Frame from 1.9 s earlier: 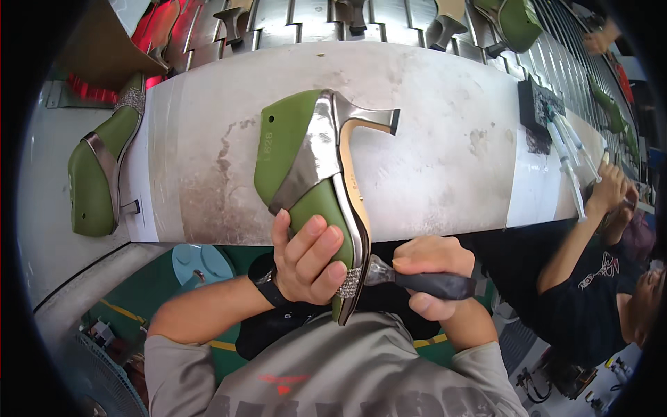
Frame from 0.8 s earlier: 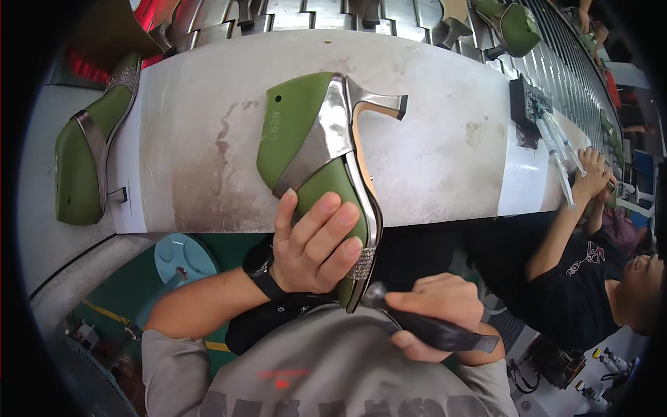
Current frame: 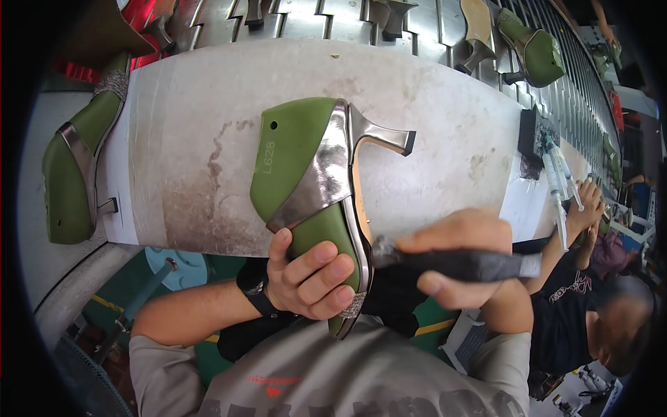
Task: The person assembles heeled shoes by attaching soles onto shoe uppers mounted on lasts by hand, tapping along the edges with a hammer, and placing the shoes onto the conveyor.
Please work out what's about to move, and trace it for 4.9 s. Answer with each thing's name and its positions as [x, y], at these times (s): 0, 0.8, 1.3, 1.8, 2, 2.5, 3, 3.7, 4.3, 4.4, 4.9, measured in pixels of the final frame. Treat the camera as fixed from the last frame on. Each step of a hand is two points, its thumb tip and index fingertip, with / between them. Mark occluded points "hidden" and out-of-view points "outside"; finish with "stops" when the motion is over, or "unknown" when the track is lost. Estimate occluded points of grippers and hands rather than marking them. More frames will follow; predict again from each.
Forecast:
heeled shoe on green last: [323, 201] [330, 203] [321, 197] [278, 219] [215, 155] outside outside stops
black cobbler's hammer: [459, 265] [455, 179] [452, 348] [440, 159] [447, 166] stops
tan sole with heel: [476, 31] [476, 31] [476, 31] [476, 31] [476, 31] [476, 31] [493, 23] outside [469, 119] [359, 151] [344, 121]
shoe upper on green last: hidden hidden hidden outside outside outside outside outside [331, 103] [250, 194] [99, 155]
right hand: [418, 280]/[404, 240] [402, 197]/[386, 171] [413, 355]/[421, 304] [449, 189]/[469, 147] [459, 218]/[405, 165] outside [481, 45]/[492, 44] outside [459, 82]/[382, 98] [353, 139]/[310, 160] [350, 90]/[394, 58]

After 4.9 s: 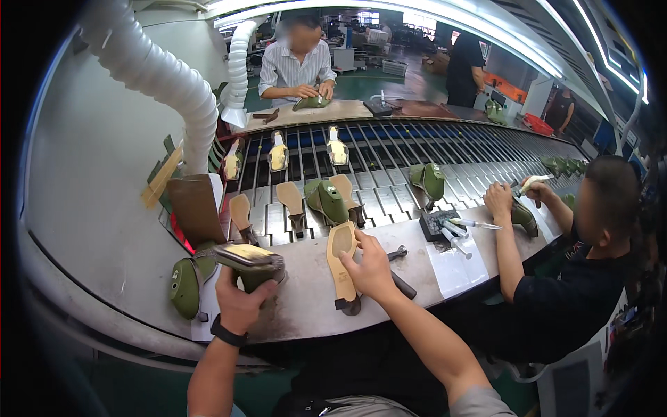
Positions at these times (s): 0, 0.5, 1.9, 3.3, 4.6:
tan sole with heel: [343, 266] [336, 261] [376, 322] [304, 319] [325, 273]
shoe upper on green last: [248, 266] [262, 297] [280, 280] [274, 290] [276, 267]
left hand: [271, 282]/[250, 251] [280, 290]/[255, 264] [272, 259]/[279, 229] [289, 309]/[310, 272] [301, 264]/[315, 220]
right hand: [341, 252]/[352, 233] [312, 283]/[320, 296] [368, 332]/[360, 334] [313, 340]/[311, 349] [348, 272]/[331, 281]

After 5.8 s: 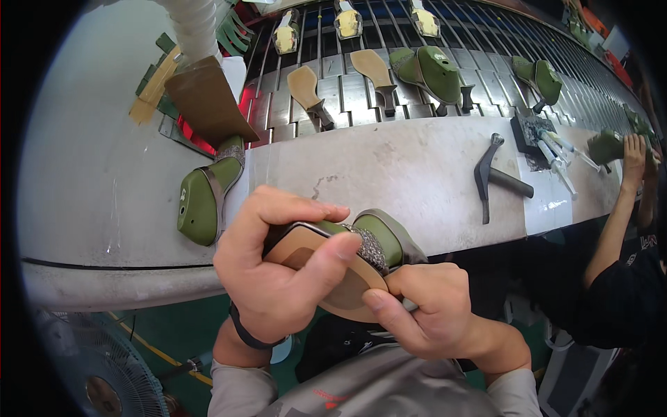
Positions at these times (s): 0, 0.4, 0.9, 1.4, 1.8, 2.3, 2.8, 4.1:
tan sole with heel: [339, 284] [316, 255] [378, 256] [436, 221] [392, 253] [378, 244] [374, 244] [404, 214]
shoe upper on green last: [365, 240] [356, 226] [357, 222] [421, 244] [367, 245] [359, 230] [354, 230] [374, 213]
left hand: [336, 229]/[318, 211] [296, 175]/[291, 173] [395, 228]/[384, 175] [336, 171]/[371, 170] [382, 145]/[403, 173] [340, 140]/[398, 177] [343, 140]/[393, 179] [401, 117]/[398, 136]
right hand: [364, 296]/[382, 296] [350, 285]/[369, 285] [377, 271]/[403, 216] [501, 256]/[483, 233] [405, 220]/[397, 173] [387, 220]/[387, 200] [378, 215]/[380, 195] [379, 175]/[394, 169]

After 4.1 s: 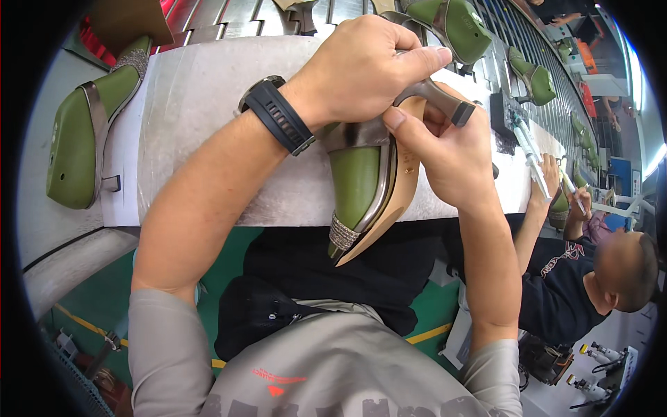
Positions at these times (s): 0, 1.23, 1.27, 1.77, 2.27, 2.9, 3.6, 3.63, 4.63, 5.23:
black cobbler's hammer: [494, 170] [494, 170] [494, 170] [494, 170] [494, 170] [494, 170] [494, 170] [494, 170] [473, 139] [540, 169]
tan sole with heel: [401, 172] [402, 178] [400, 177] [398, 175] [370, 176] [350, 179] [366, 187] [369, 188] [409, 166] [425, 155]
shoe upper on green last: [360, 162] [365, 168] [363, 167] [360, 163] [362, 141] [354, 137] [352, 149] [356, 147] [389, 147] [412, 142]
left hand: [443, 57]/[414, 73] [444, 48]/[423, 64] [442, 50]/[423, 66] [415, 97]/[395, 47] [338, 207]/[344, 125] [336, 207]/[353, 139] [351, 231]/[358, 161] [353, 242]/[364, 164] [381, 174]/[379, 130] [411, 173]/[441, 92]
right hand: [386, 115]/[399, 111] [402, 146]/[409, 133] [401, 149]/[408, 128] [388, 125]/[395, 107] [371, 179]/[394, 110] [363, 177]/[379, 118] [369, 186]/[372, 126] [376, 187]/[381, 125] [463, 146]/[479, 118] [499, 157]/[498, 133]

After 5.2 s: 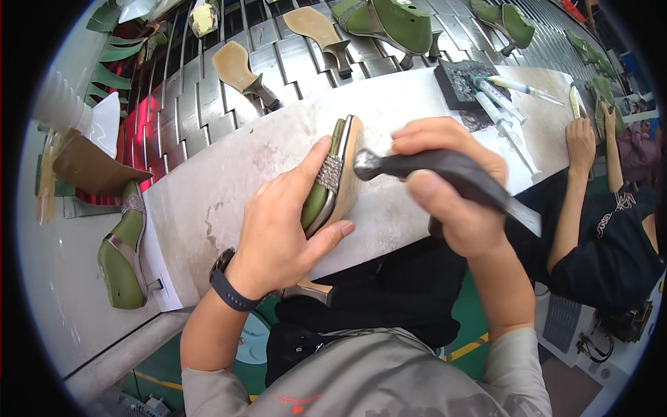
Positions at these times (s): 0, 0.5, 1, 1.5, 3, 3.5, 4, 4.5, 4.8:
black cobbler's hammer: [448, 172] [413, 109] [392, 239] [370, 286] [377, 185] [400, 115] [404, 245] outside outside
tan sole with heel: [342, 203] [343, 203] [343, 198] [330, 220] [320, 218] [323, 208] [239, 280] [281, 315] [230, 262]
shoe upper on green last: [321, 198] [327, 200] [322, 206] [316, 206] [305, 210] [304, 212] [221, 289] [197, 268] [209, 283]
left hand: [343, 221]/[325, 133] [339, 232]/[324, 138] [337, 230]/[320, 140] [328, 235]/[310, 148] [322, 228]/[310, 146] [317, 229]/[302, 151] [278, 290]/[191, 185] [309, 287]/[247, 262] [321, 339]/[254, 339]
right hand: [403, 175]/[401, 140] [376, 119]/[372, 109] [357, 237]/[351, 204] [339, 272]/[344, 241] [345, 188]/[348, 154] [352, 116]/[352, 109] [379, 225]/[373, 182] outside/[321, 399] [302, 406]/[292, 379]

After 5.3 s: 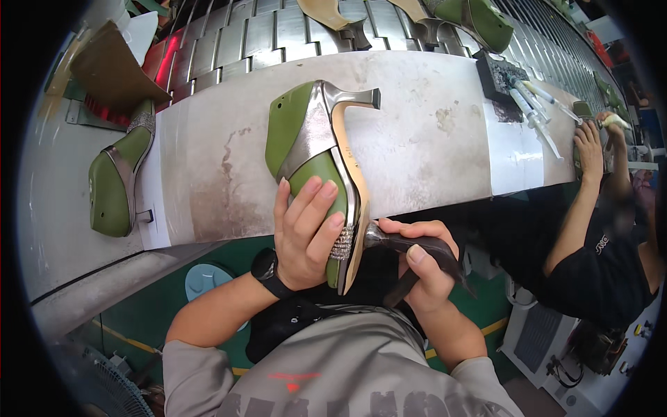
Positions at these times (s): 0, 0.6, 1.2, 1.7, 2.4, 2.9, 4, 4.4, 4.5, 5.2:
black cobbler's hammer: [422, 250] [444, 269] [436, 283] [450, 185] [431, 132] [491, 270] [408, 172] stops
tan sole with heel: [354, 182] [352, 172] [354, 173] [358, 171] [355, 164] [346, 176] [231, 159] [246, 31] [250, 35] hidden
shoe upper on green last: [315, 172] [318, 178] [321, 179] [326, 188] [329, 188] [319, 177] [263, 120] [262, 14] [260, 23] [275, 42]
tan sole with heel: [331, 16] [331, 16] [331, 16] [331, 16] [331, 16] [331, 16] [331, 16] [331, 16] [331, 16] outside
left hand: [350, 229]/[341, 212] [345, 236]/[344, 224] [348, 236]/[346, 224] [354, 245]/[352, 236] [350, 247]/[351, 238] [342, 235]/[340, 227] [131, 174]/[167, 116] [271, 197]/[270, 160] [282, 218]/[271, 184] [235, 219]/[225, 210]
right hand: [411, 246]/[404, 225] [392, 265]/[386, 235] [391, 281]/[392, 249] [393, 188]/[385, 171] [373, 138]/[367, 129] [497, 288]/[489, 241] [401, 124]/[349, 122] [255, 6]/outside [247, 20]/outside outside

